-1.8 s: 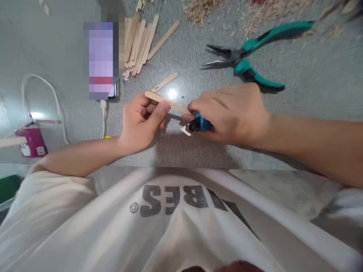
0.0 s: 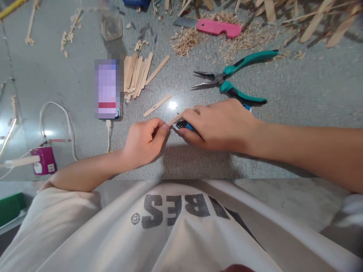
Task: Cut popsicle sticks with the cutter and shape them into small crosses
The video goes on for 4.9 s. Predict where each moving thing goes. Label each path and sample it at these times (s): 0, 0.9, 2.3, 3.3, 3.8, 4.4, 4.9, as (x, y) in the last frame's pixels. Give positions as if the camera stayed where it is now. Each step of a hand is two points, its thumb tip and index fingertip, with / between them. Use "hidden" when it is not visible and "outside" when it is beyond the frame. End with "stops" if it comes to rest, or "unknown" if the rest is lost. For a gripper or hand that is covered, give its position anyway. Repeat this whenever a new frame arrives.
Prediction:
blue and black utility knife: (211, 119) (216, 119) (213, 124) (212, 121) (219, 114) (218, 115) (217, 117)
left hand: (167, 125)/(161, 139) (172, 129)/(163, 139) (167, 131)/(160, 139) (167, 127)/(159, 138) (170, 127)/(164, 133) stops
right hand: (180, 127)/(184, 118) (181, 131)/(190, 124) (177, 130)/(187, 123) (175, 127)/(185, 121) (181, 128)/(189, 122) stops

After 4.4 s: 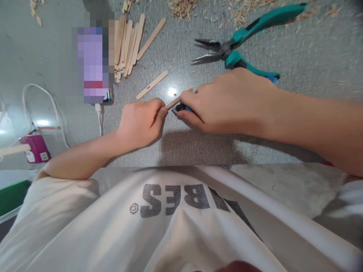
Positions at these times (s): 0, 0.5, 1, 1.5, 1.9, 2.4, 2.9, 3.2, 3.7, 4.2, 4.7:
wooden popsicle stick: (170, 105) (171, 106) (171, 106) (171, 106) (171, 107) (170, 106) (171, 104) (172, 109) (171, 113) stops
blue and black utility knife: (220, 97) (218, 99) (218, 98) (219, 98) (219, 102) (216, 106) (216, 103) (218, 105) (219, 104) (218, 105) (216, 110)
left hand: (165, 109)/(160, 117) (167, 110)/(161, 118) (167, 111)/(161, 119) (167, 114)/(161, 121) (165, 117)/(158, 124) (165, 116)/(158, 122) (164, 110)/(156, 122) (165, 114)/(156, 124) (166, 117)/(154, 128) (166, 117)/(154, 129) (167, 121)/(156, 132)
right hand: (180, 113)/(187, 106) (179, 112)/(188, 104) (179, 112)/(189, 104) (179, 114)/(185, 100) (175, 115)/(183, 100) (176, 115)/(181, 97) (172, 113)/(181, 100) (176, 117)/(183, 100) (177, 118)/(181, 104) stops

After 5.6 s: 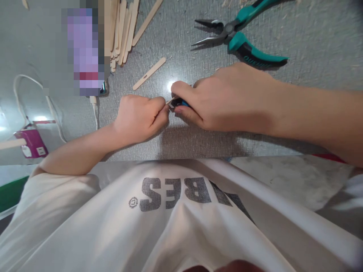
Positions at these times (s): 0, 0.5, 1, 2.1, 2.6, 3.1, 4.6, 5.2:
wooden popsicle stick: (168, 102) (165, 95) (166, 99) (164, 94) (165, 100) (166, 99) (183, 114) (187, 115)
blue and black utility knife: (217, 94) (207, 92) (207, 95) (209, 102) (210, 101) (210, 101) hidden (213, 132)
left hand: (164, 107)/(150, 119) (159, 101)/(149, 116) (165, 105)/(154, 119) (156, 99)/(143, 113) (158, 104)/(149, 116) (159, 103)/(151, 117) (181, 129)/(177, 105) (180, 130)/(197, 104)
right hand: (177, 110)/(180, 97) (171, 101)/(178, 81) (173, 104)/(179, 93) (174, 106)/(178, 93) (174, 108)/(181, 99) (173, 108)/(179, 99) unknown

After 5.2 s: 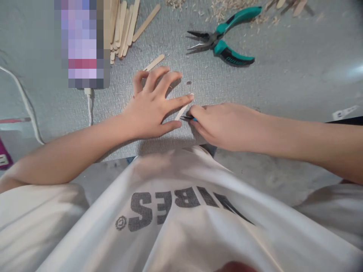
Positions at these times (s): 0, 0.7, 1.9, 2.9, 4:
left hand: (177, 123)/(191, 98) (176, 123)/(187, 96) (177, 120)/(185, 98) (175, 122)/(184, 98) (179, 131)/(183, 102)
right hand: (196, 122)/(193, 120) (198, 123)/(195, 121) (206, 127)/(191, 121) (190, 114)/(194, 121) (199, 107)/(211, 117)

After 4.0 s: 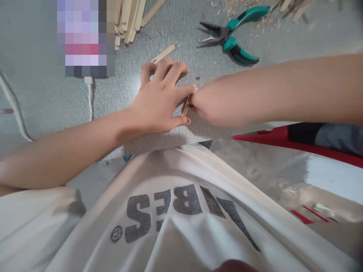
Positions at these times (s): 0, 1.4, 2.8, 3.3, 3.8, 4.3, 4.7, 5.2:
wooden popsicle stick: (187, 105) (186, 46) (182, 56) (184, 46) (185, 48) (185, 48) (181, 53) (180, 56)
blue and black utility knife: hidden (214, 95) (218, 103) (219, 101) (220, 101) (210, 101) (206, 98) (201, 85)
left hand: (181, 128)/(188, 98) (185, 48)/(173, 76) (183, 55)/(169, 82) (184, 47)/(168, 81) (187, 57)/(174, 81) (185, 54)/(164, 88) (179, 58)/(167, 90) (170, 64)/(165, 90)
right hand: (202, 104)/(216, 114) (177, 78)/(174, 73) (177, 80)/(181, 77) (177, 77)/(181, 75) (178, 80)/(184, 78) (173, 82)/(166, 80) (171, 83)/(170, 84) (177, 87)/(178, 85)

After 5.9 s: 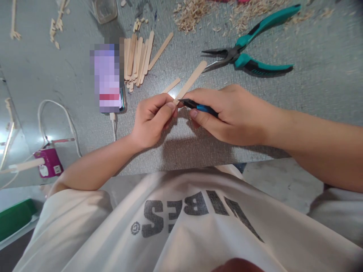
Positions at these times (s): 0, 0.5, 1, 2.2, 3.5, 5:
wooden popsicle stick: (186, 88) (187, 83) (187, 87) (186, 88) (188, 96) (182, 105)
blue and black utility knife: (211, 113) (211, 110) (213, 119) (214, 95) (211, 110) (215, 113)
left hand: (182, 97)/(174, 121) (183, 99)/(176, 118) (185, 101)/(179, 118) (188, 107)/(181, 120) (186, 109)/(185, 121) (179, 113)/(172, 126)
right hand: (188, 115)/(176, 116) (186, 114)/(186, 116) (178, 116)/(189, 118) (184, 107)/(196, 109) (162, 111)/(192, 110) (184, 114)/(191, 111)

